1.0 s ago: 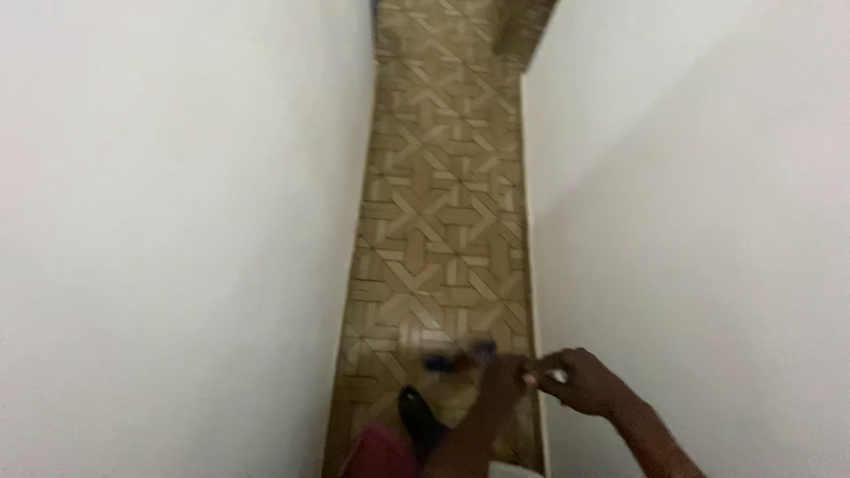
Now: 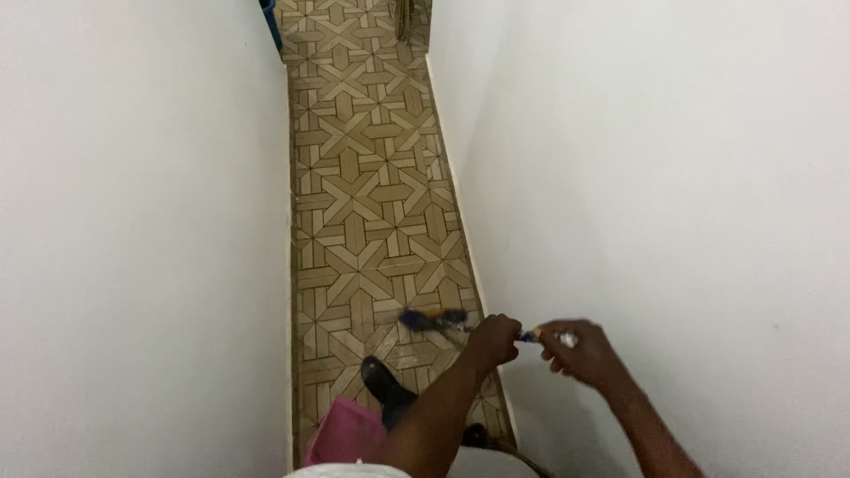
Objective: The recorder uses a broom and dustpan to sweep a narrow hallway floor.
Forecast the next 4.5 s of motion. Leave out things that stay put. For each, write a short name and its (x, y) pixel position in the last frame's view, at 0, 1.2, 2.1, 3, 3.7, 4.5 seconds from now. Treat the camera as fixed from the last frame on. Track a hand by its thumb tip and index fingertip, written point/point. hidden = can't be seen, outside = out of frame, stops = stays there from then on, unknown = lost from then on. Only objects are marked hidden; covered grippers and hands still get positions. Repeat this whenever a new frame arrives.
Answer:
blue and orange broom: (454, 327) (415, 185) (411, 180) (375, 201) (300, 150) (305, 166)
left hand: (509, 348)/(508, 339) (456, 221)/(454, 220) (456, 173)/(452, 176) (410, 186)/(411, 184) (346, 145)/(344, 153) (330, 137)/(324, 138)
right hand: (537, 332)/(534, 333) (457, 189)/(456, 196) (453, 119)/(455, 127) (388, 137)/(393, 143) (317, 108)/(321, 116) (327, 117)/(326, 114)

